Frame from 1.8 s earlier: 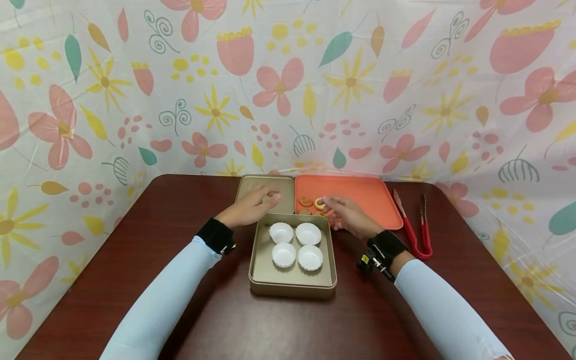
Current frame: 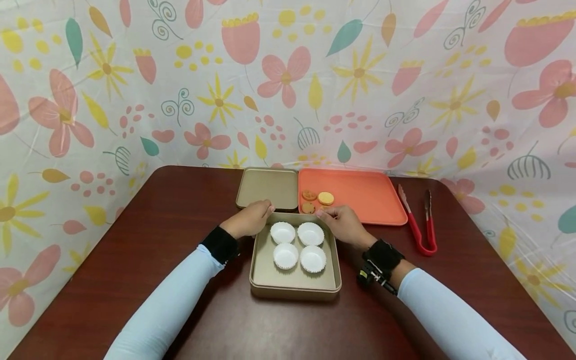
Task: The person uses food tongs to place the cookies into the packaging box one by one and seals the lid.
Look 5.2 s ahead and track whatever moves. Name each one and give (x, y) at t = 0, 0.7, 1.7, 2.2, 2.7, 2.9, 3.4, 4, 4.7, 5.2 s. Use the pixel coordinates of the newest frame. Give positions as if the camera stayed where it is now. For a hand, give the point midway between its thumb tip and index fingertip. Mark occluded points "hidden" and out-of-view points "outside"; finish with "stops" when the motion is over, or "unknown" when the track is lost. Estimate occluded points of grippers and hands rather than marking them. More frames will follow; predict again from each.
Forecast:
left hand: (281, 214) (280, 222) (271, 229) stops
right hand: (325, 216) (326, 222) (325, 222) (329, 220) (339, 208) (348, 203) (379, 196) (417, 209) (428, 221) (428, 222)

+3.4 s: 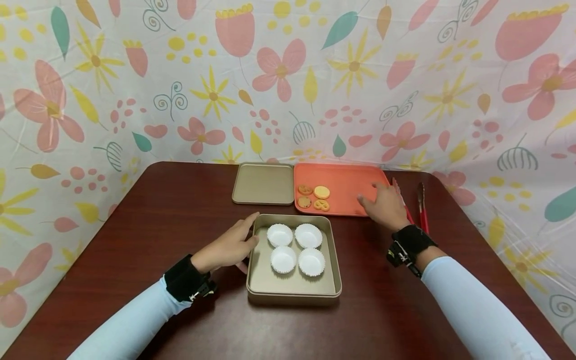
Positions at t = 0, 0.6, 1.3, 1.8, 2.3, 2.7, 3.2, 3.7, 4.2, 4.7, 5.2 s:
red-handled metal tongs: (415, 212) (415, 212) (412, 209) (415, 208) (419, 194) (405, 188) (377, 187) (353, 191) (344, 197) stops
right hand: (374, 189) (411, 202) (422, 213) (422, 215) (423, 195) (408, 198) (385, 198) (367, 204) (360, 208) stops

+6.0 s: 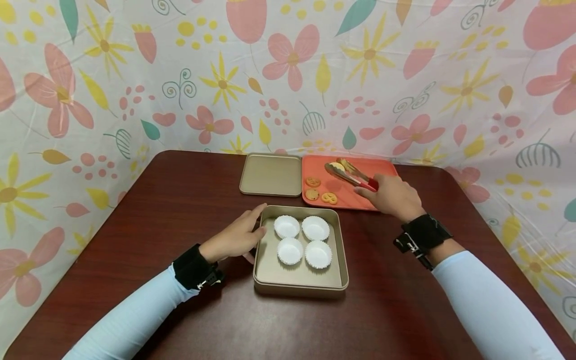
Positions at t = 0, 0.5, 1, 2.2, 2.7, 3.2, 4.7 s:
red-handled metal tongs: (362, 180) (355, 180) (329, 203) (319, 229) (318, 228) (330, 201) (358, 203)
round yellow cookie: (337, 167) (325, 166) (295, 190) (285, 221) (285, 228) stops
right hand: (375, 193) (369, 194) (350, 218) (337, 242) (336, 240) (349, 217) (372, 215)

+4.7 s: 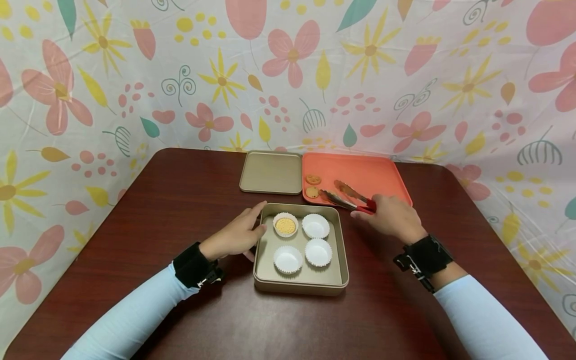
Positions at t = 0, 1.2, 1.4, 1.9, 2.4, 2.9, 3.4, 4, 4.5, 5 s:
red-handled metal tongs: (358, 201) (357, 201) (359, 196) (358, 193) (354, 206) (348, 222) (348, 229) (348, 230) (344, 224) (339, 202)
pretzel-shaped cookie: (330, 195) (332, 192) (334, 185) (329, 180) (321, 193) (315, 211) (315, 218) (316, 227) stops
right hand: (372, 213) (372, 211) (373, 209) (376, 206) (371, 223) (366, 238) (366, 242) (365, 243) (363, 237) (363, 219)

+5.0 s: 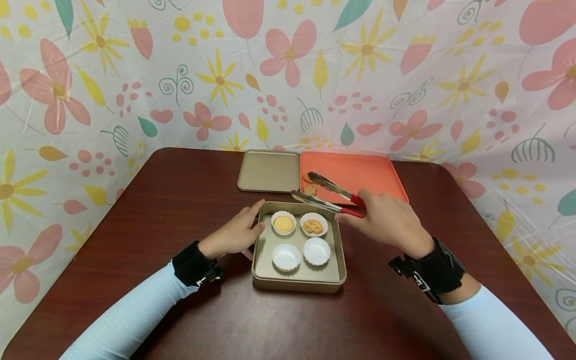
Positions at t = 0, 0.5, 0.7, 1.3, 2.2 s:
red-handled metal tongs: (337, 200) (340, 182) stops
right hand: (360, 216) (357, 195) (355, 194) stops

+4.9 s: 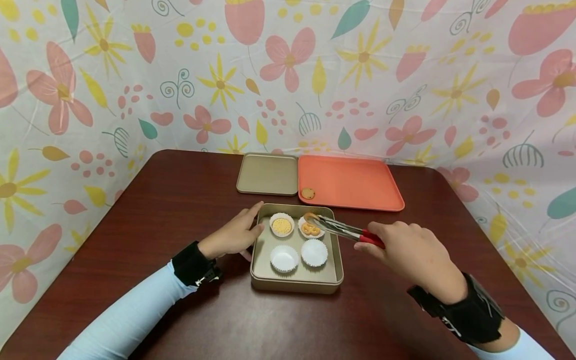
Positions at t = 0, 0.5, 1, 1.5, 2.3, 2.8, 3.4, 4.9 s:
red-handled metal tongs: (356, 234) (356, 248) (355, 252) (351, 256) (353, 256) (341, 247) (342, 207) (337, 195)
round orange-brown cookie: (311, 218) (311, 233) (312, 243) (313, 249) stops
right hand: (374, 248) (377, 263) (376, 266) (373, 268) (375, 269) (363, 262) (362, 225) (351, 205)

